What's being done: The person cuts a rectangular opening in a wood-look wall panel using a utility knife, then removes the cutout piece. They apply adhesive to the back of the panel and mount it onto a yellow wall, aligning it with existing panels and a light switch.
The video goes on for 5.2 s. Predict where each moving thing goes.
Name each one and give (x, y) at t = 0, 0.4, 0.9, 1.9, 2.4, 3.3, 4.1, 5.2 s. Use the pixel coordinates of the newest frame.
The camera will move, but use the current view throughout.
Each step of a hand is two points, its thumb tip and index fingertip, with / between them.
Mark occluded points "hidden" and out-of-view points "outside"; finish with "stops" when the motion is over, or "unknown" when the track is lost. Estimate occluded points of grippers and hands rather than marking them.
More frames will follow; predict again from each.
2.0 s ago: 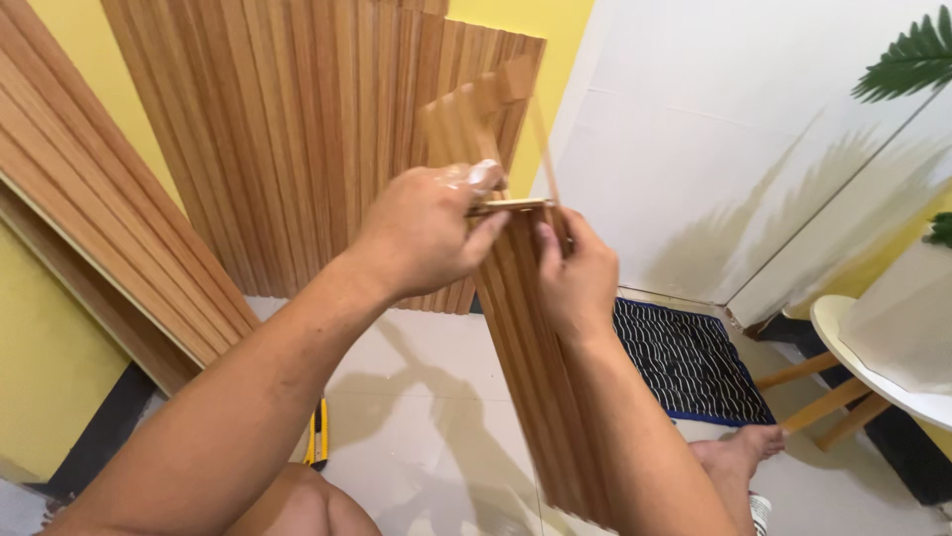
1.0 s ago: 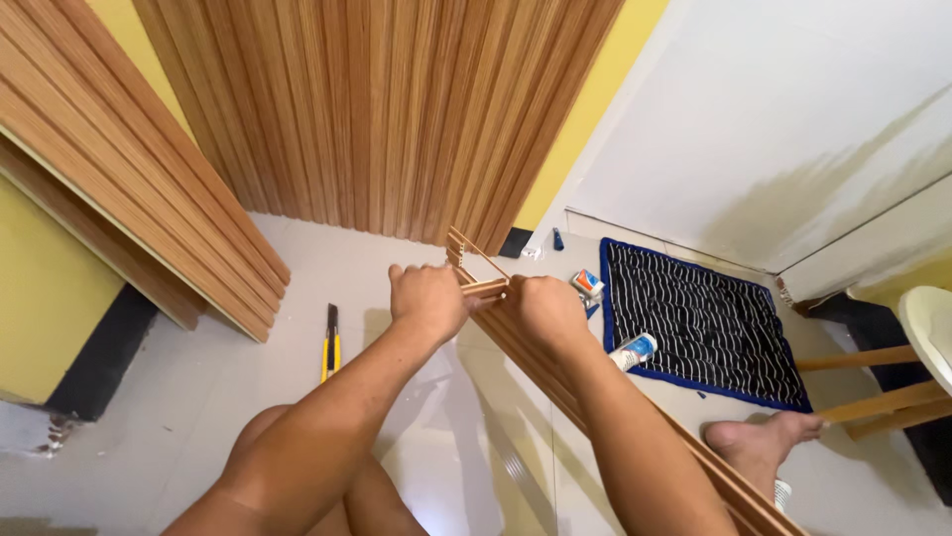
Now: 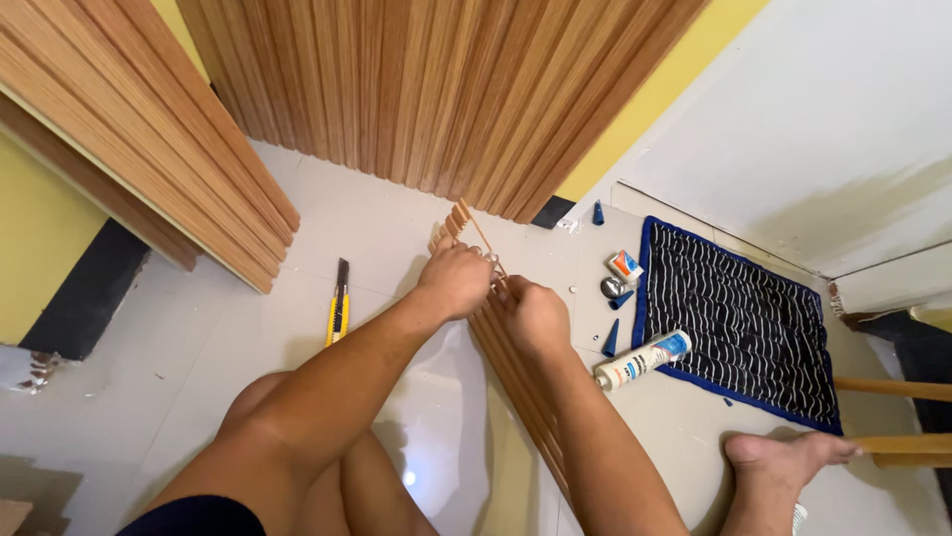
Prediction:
wood-look panel with rectangular opening: (521, 380) (521, 375) (518, 376) (528, 385) (534, 394) (532, 417) (548, 429) (550, 433)
yellow utility knife: (339, 313) (339, 313) (339, 313) (375, 296) (474, 327) (469, 336) (453, 338) (453, 342)
small rectangular wood-look cutout piece: (492, 277) (491, 278) (489, 280) (481, 274) (484, 280) (474, 288) (443, 297) (443, 297)
left hand: (487, 274)/(483, 273) (481, 280)/(479, 282) (478, 261)/(477, 254) (383, 307)/(369, 284) (456, 352)/(486, 302) (463, 350)/(481, 317) (446, 358)/(463, 330) (449, 358)/(465, 329)
right hand: (502, 290)/(504, 286) (509, 291)/(506, 282) (501, 302)/(510, 299) (514, 311)/(522, 313) (520, 317)/(532, 324) (507, 328)/(519, 331) (488, 333)/(503, 332) (488, 334)/(502, 334)

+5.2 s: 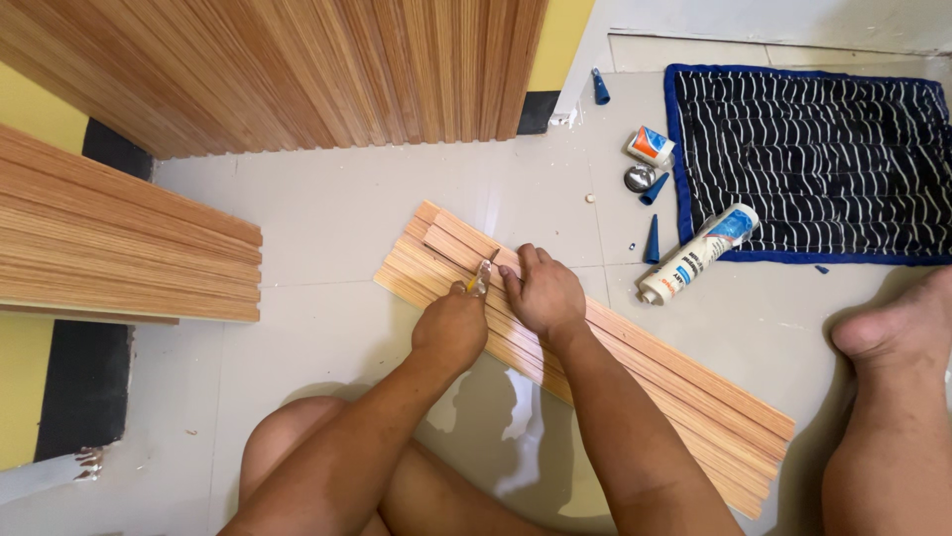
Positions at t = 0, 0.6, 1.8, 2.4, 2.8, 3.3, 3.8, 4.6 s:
wood-look panel with rectangular opening: (602, 350) (602, 350) (530, 329) (336, 402) hidden hidden hidden hidden
yellow utility knife: (474, 284) (473, 294) (301, 286) (323, 293) (337, 297) stops
left hand: (467, 310)/(477, 271) (469, 324)/(471, 279) (297, 311)/(287, 298) unknown
right hand: (503, 268)/(521, 260) (501, 271)/(519, 261) (485, 263)/(512, 257) (558, 185)/(590, 121) unknown

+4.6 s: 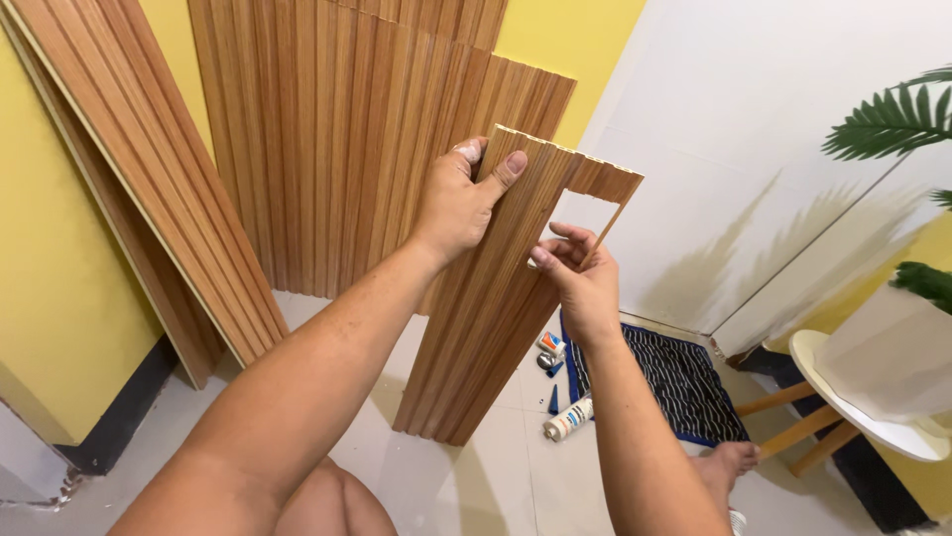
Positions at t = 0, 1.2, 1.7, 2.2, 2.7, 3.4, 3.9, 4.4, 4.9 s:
wood-look panel with rectangular opening: (495, 298) (504, 168) (534, 158) (540, 88) outside outside outside outside outside
left hand: (522, 153)/(520, 155) (336, 408)/(314, 385) (332, 391)/(310, 370) (341, 303)/(312, 283) outside outside outside outside outside
right hand: (537, 249)/(551, 226) (521, 182)/(526, 174) (547, 181)/(551, 168) (554, 113)/(569, 101) outside outside outside outside outside

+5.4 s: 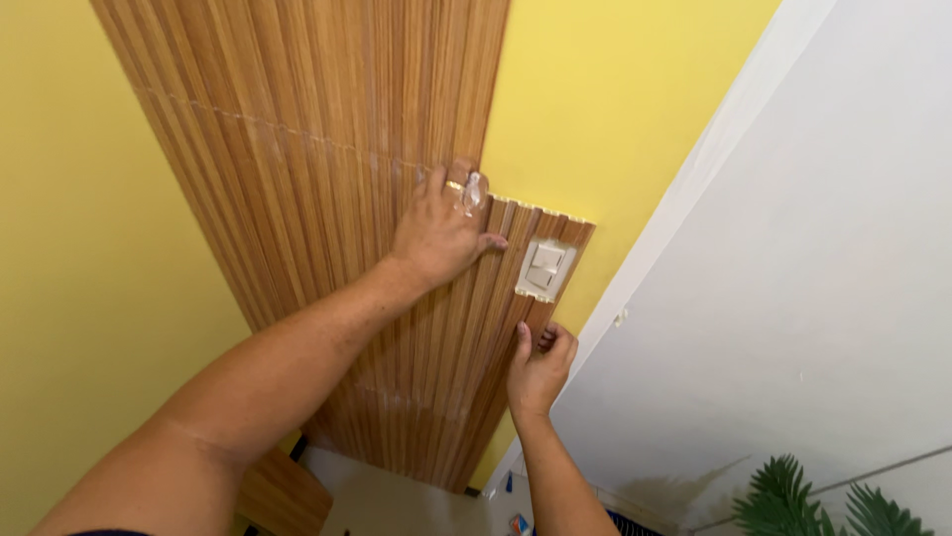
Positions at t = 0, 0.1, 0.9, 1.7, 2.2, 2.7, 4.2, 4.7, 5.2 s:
left hand: (504, 252)/(471, 175) (504, 253)/(471, 175) (504, 251)/(473, 175) (492, 261)/(452, 232) (495, 258)/(459, 224) (501, 265)/(466, 230) stops

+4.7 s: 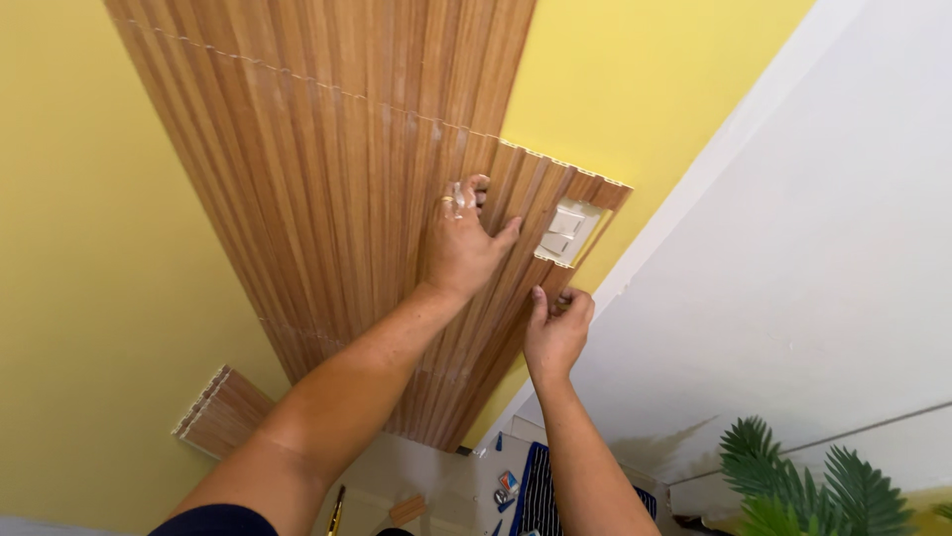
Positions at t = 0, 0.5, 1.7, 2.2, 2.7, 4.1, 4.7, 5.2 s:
wood-look panel with rectangular opening: (506, 290) (504, 284) (500, 295) (505, 293) (503, 297) (491, 282) (509, 294) (517, 275)
left hand: (516, 219)/(483, 177) (517, 219)/(480, 183) (541, 249)/(532, 160) (539, 239)/(547, 153) (542, 240)/(540, 155) (537, 242)/(462, 156) (534, 242)/(468, 164) (497, 280)/(475, 236)
right hand: (537, 289)/(563, 296) (537, 288)/(560, 299) (531, 293)/(556, 306) (535, 292)/(558, 308) (515, 355)/(528, 353) (512, 341)/(546, 338) (502, 369)/(503, 365) (501, 371)/(517, 352)

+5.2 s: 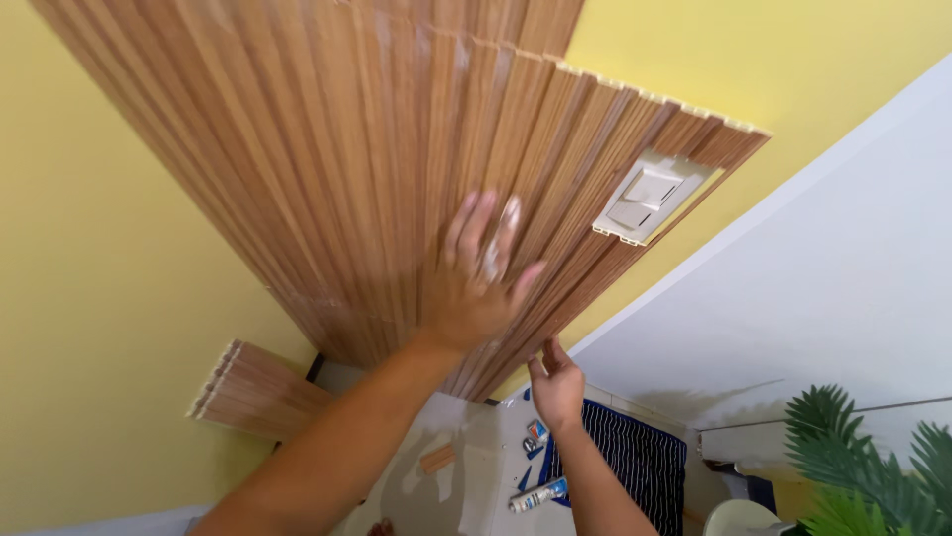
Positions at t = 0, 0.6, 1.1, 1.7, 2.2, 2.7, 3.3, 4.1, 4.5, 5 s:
wood-look panel with rectangular opening: (558, 253) (581, 206) (610, 184) (610, 164) (624, 148) (643, 95) (637, 114) (626, 122) (631, 134) (621, 186)
left hand: (538, 268)/(511, 210) (540, 279)/(515, 193) (557, 233)/(541, 139) (547, 225)/(547, 116) (549, 222)/(541, 112) (753, 84)/outside (772, 19)/outside (761, 29)/outside (755, 43)/outside (714, 124)/outside
right hand: (531, 362)/(550, 338) (568, 302)/(607, 277) (574, 291)/(612, 272) (577, 283)/(598, 281) (560, 293)/(583, 291) (546, 302)/(569, 299) (650, 222)/(654, 218) outside outside (748, 97)/(753, 93)

